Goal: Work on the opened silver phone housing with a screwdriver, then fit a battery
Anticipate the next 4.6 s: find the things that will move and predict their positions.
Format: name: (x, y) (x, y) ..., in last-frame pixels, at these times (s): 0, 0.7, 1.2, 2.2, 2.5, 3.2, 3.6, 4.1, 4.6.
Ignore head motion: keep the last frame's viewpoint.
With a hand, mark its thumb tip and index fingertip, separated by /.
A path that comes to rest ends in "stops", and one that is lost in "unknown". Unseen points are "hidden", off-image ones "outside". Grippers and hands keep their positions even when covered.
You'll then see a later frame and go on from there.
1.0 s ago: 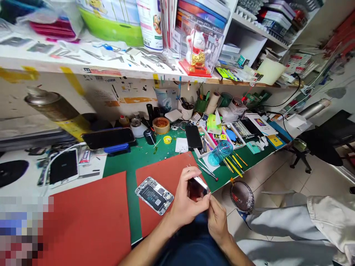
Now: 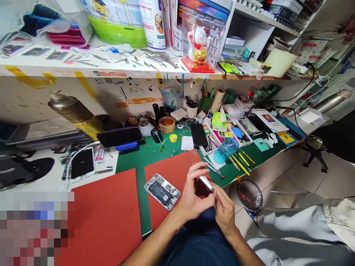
black-screen smartphone with silver frame: (204, 186) (205, 186) (206, 187) (199, 181) (199, 180) (199, 179) (199, 180) (196, 177) (197, 176)
left hand: (213, 191)/(206, 172) (206, 181)/(204, 178) (215, 189)/(206, 178) (209, 181)/(195, 163) (193, 165)/(190, 164) (191, 166)/(192, 172) (190, 167)/(189, 175) (187, 168)/(183, 173) (208, 176)/(181, 163)

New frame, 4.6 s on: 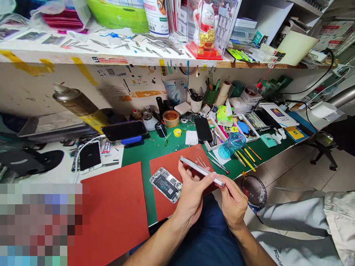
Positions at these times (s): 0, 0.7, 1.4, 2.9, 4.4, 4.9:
black-screen smartphone with silver frame: (202, 171) (207, 181) (207, 183) (206, 186) (210, 201) (208, 201)
left hand: (214, 171)/(186, 157) (213, 191)/(204, 167) (212, 190)/(199, 169) (216, 191)/(199, 165) (219, 192)/(210, 172) (221, 193)/(210, 171)
right hand: (221, 183)/(217, 177) (224, 182)/(220, 178) (216, 188)/(214, 181) (223, 179)/(216, 181) (219, 181)/(217, 171) (219, 180)/(217, 171)

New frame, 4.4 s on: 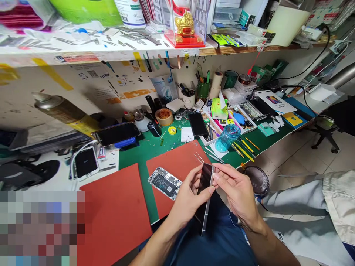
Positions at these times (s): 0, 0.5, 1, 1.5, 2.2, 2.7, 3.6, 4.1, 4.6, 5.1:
black-screen smartphone with silver frame: (206, 196) (204, 195) (210, 182) (209, 179) (204, 176) (201, 172) (196, 166) stops
left hand: (215, 186)/(206, 166) (216, 187)/(206, 166) (202, 175)/(203, 163) (201, 175)/(201, 163) (198, 176)/(202, 165) (196, 174)/(195, 160) (190, 170)/(186, 155) stops
right hand: (213, 175)/(212, 165) (214, 174)/(212, 165) (214, 162)/(213, 163) (210, 163)/(211, 163) (210, 157)/(209, 160) (211, 169)/(208, 165) (212, 187)/(210, 177) (212, 185)/(209, 175) (200, 193)/(210, 174) (202, 194)/(207, 178)

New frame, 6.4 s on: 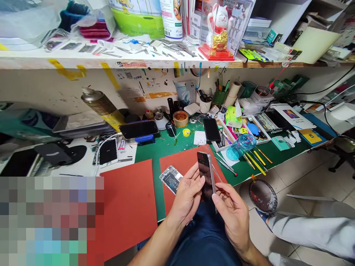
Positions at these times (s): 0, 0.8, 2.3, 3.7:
black-screen smartphone with silver frame: (207, 177) (216, 188) (213, 181) (212, 183)
left hand: (207, 177)/(205, 163) (215, 190)/(214, 169) (218, 187)/(206, 163) (223, 194)/(210, 167)
right hand: (214, 196)/(215, 186) (219, 186)/(220, 174) (225, 190)/(221, 180) (224, 189)/(219, 178)

